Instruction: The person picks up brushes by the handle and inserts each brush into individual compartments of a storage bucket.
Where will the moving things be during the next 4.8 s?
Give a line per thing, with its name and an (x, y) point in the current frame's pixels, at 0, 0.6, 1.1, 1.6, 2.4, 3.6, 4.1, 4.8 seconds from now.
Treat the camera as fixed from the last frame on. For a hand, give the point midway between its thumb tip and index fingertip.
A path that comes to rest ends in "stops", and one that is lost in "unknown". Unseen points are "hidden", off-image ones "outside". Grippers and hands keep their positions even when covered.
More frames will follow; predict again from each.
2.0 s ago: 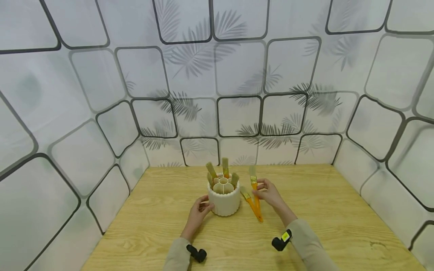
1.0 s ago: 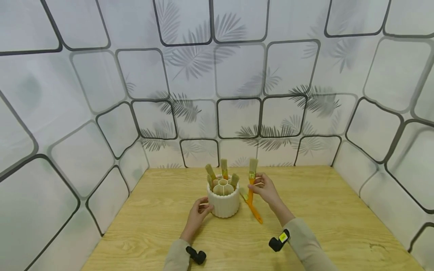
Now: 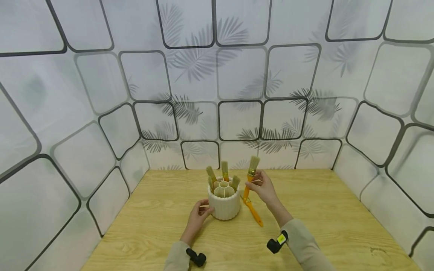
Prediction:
orange-handled paintbrush: (250, 180) (249, 177) (247, 176) (246, 176) (241, 179) (236, 183) (236, 183) (232, 186)
right hand: (248, 179) (247, 176) (246, 176) (244, 177) (238, 178) (233, 182) (233, 182) (237, 182)

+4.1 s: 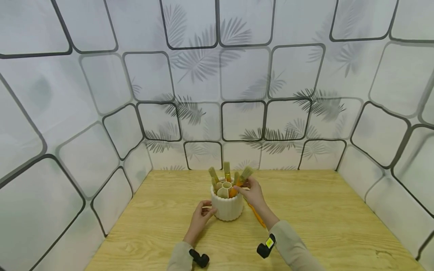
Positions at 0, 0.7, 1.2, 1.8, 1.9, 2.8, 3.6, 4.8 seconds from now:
right hand: (236, 183) (240, 182) (243, 182) (246, 185) (246, 185) (250, 190) (251, 195) (253, 202)

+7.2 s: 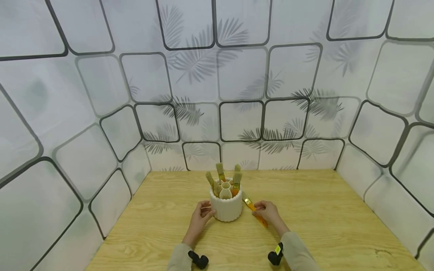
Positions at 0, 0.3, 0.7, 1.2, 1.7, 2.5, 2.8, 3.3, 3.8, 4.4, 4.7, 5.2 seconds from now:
orange-handled paintbrush: (254, 209) (254, 209) (254, 209) (254, 208) (255, 208) (254, 205) (255, 203) (256, 203) (256, 200) (256, 196) (256, 193) (253, 187)
right hand: (254, 209) (254, 209) (254, 209) (254, 209) (254, 209) (254, 206) (255, 204) (255, 204) (255, 200) (256, 195) (255, 193) (253, 188)

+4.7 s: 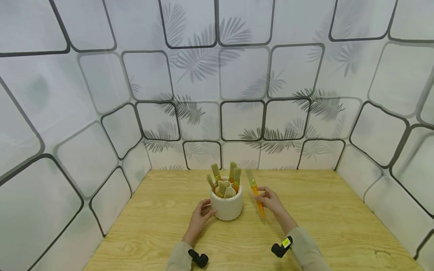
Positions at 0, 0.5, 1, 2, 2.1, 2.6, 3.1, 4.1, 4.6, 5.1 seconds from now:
orange-handled paintbrush: (256, 193) (253, 186) (251, 182) (249, 174) (249, 173) (247, 171) (242, 173) (238, 177) stops
right hand: (256, 193) (253, 188) (250, 184) (247, 177) (247, 176) (244, 174) (240, 175) (236, 179) stops

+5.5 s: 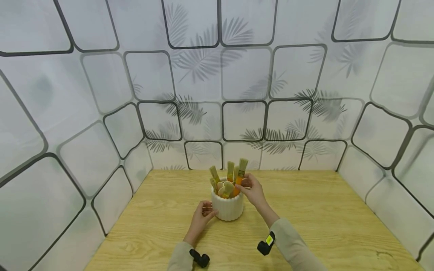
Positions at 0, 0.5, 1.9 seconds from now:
orange-handled paintbrush: (239, 180) (232, 184) (232, 184)
right hand: (238, 181) (241, 181) (254, 187)

